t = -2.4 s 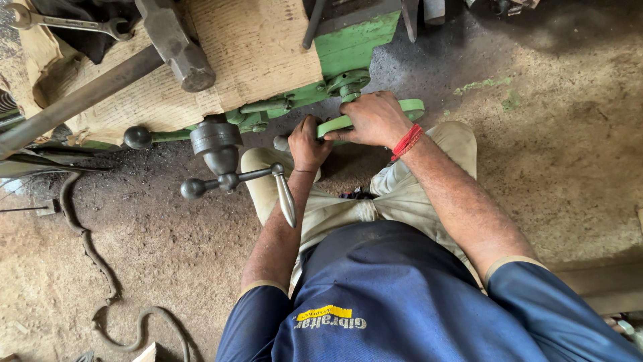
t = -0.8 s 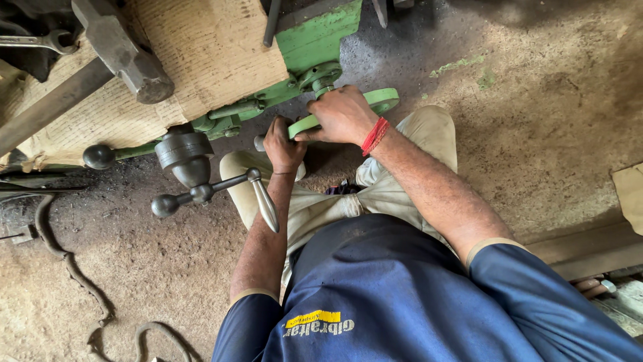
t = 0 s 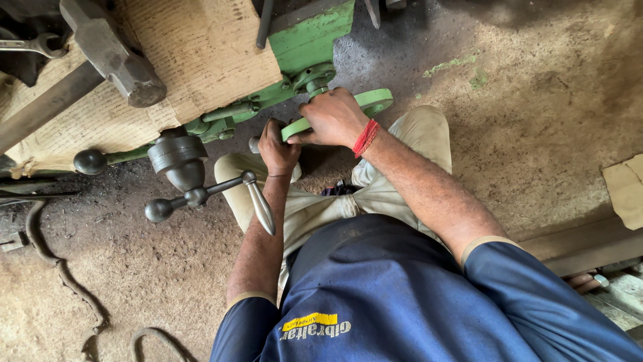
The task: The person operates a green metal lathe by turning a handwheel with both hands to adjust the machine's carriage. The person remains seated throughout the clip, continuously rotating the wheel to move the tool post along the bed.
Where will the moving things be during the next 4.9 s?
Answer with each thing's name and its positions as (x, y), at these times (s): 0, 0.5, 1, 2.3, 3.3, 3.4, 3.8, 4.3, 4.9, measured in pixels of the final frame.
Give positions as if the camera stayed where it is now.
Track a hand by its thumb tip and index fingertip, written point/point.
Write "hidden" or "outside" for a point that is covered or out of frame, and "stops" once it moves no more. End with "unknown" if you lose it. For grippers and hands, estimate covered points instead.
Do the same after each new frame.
right hand: (294, 146)/(320, 123) (293, 146)/(317, 123) (293, 145)/(314, 123) (289, 146)/(312, 125) (287, 147)/(309, 124) (287, 147)/(308, 124) (287, 146)/(305, 125) stops

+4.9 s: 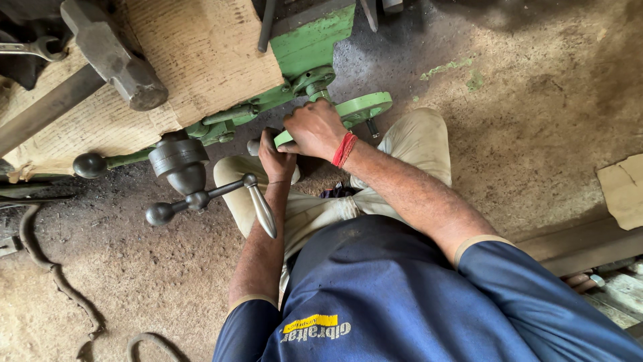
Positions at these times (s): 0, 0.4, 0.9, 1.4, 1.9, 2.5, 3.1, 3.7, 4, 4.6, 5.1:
right hand: (284, 150)/(300, 130) (283, 151)/(297, 130) (282, 152)/(297, 131) (281, 152)/(298, 132) (279, 153)/(298, 132) (278, 153)/(298, 134) (263, 153)/(260, 113) (275, 157)/(273, 120) (308, 141)/(324, 107) (307, 143)/(331, 112) (305, 143)/(327, 112)

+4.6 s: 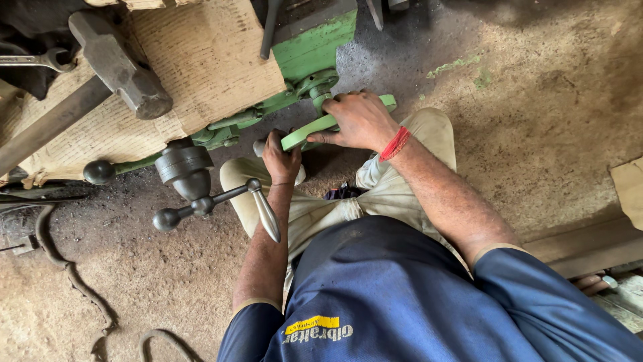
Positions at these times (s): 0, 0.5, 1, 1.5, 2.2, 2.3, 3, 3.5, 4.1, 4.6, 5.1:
left hand: (298, 136)/(285, 138) (297, 135)/(285, 139) (295, 134)/(284, 139) (295, 135)/(285, 140) (292, 138)/(284, 140) (292, 139)/(283, 141) (295, 141)/(284, 141) (296, 141)/(283, 142) (296, 142)/(285, 142) (307, 148)/(288, 135) (303, 140)/(295, 134)
right hand: (311, 145)/(335, 113) (308, 145)/(331, 113) (306, 146)/(331, 114) (304, 146)/(331, 115) (302, 152)/(327, 126) (302, 153)/(327, 128) (300, 151)/(325, 125) (299, 150)/(325, 124) (299, 152)/(325, 126) (299, 153)/(323, 124) (299, 155)/(317, 122)

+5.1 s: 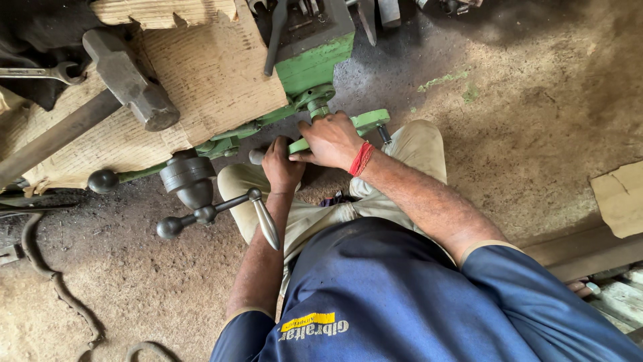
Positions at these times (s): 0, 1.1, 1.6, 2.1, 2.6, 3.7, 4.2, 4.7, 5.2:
green lathe handwheel: (334, 135) (318, 136) (327, 131) (326, 132) stops
left hand: (299, 148)/(291, 142) (295, 151)/(281, 138) (298, 147)/(286, 138) (295, 150)/(282, 141) (293, 147)/(280, 141) (293, 149)/(279, 144) (292, 149)/(278, 145) stops
right hand: (295, 163)/(313, 131) (296, 151)/(313, 130) (297, 153)/(314, 132) (292, 157)/(309, 133) (290, 153)/(308, 128) (285, 156)/(309, 132) (284, 160)/(309, 136) stops

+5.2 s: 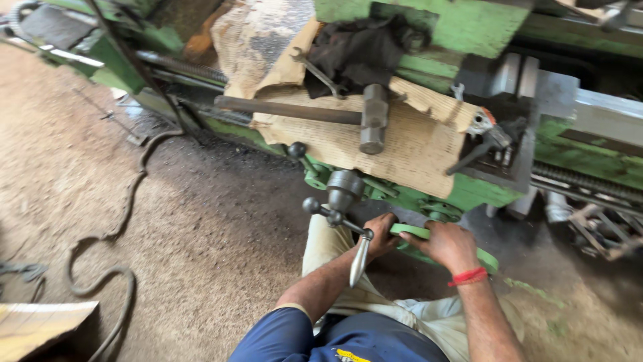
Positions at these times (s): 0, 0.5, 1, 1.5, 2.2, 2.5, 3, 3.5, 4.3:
left hand: (401, 234)/(394, 224) (401, 235)/(392, 223) (401, 235)/(395, 222) (399, 234)/(393, 223) (410, 253)/(399, 217) (405, 242)/(400, 223) (408, 238)/(400, 215) (421, 243)/(406, 223) (413, 237)/(402, 220)
right hand: (402, 239)/(430, 236) (399, 236)/(422, 226) (399, 236)/(421, 227) (397, 234)/(426, 233) (407, 220)/(432, 218) (400, 225)/(427, 216) (408, 238)/(430, 226) (437, 251)/(456, 243) (429, 244)/(449, 235)

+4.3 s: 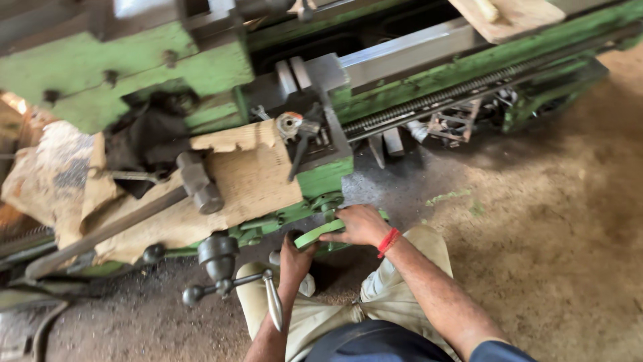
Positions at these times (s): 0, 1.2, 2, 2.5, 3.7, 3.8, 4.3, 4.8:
green lathe handwheel: (342, 228) (334, 226) (331, 229) (328, 231) (331, 232) (332, 231) (340, 230) (340, 233)
right hand: (322, 241)/(336, 221) (313, 239)/(330, 219) (308, 241)/(328, 222) (305, 245)/(323, 221) (305, 246)/(326, 225) (305, 246)/(327, 226) (312, 248)/(335, 226) (312, 250)/(337, 231)

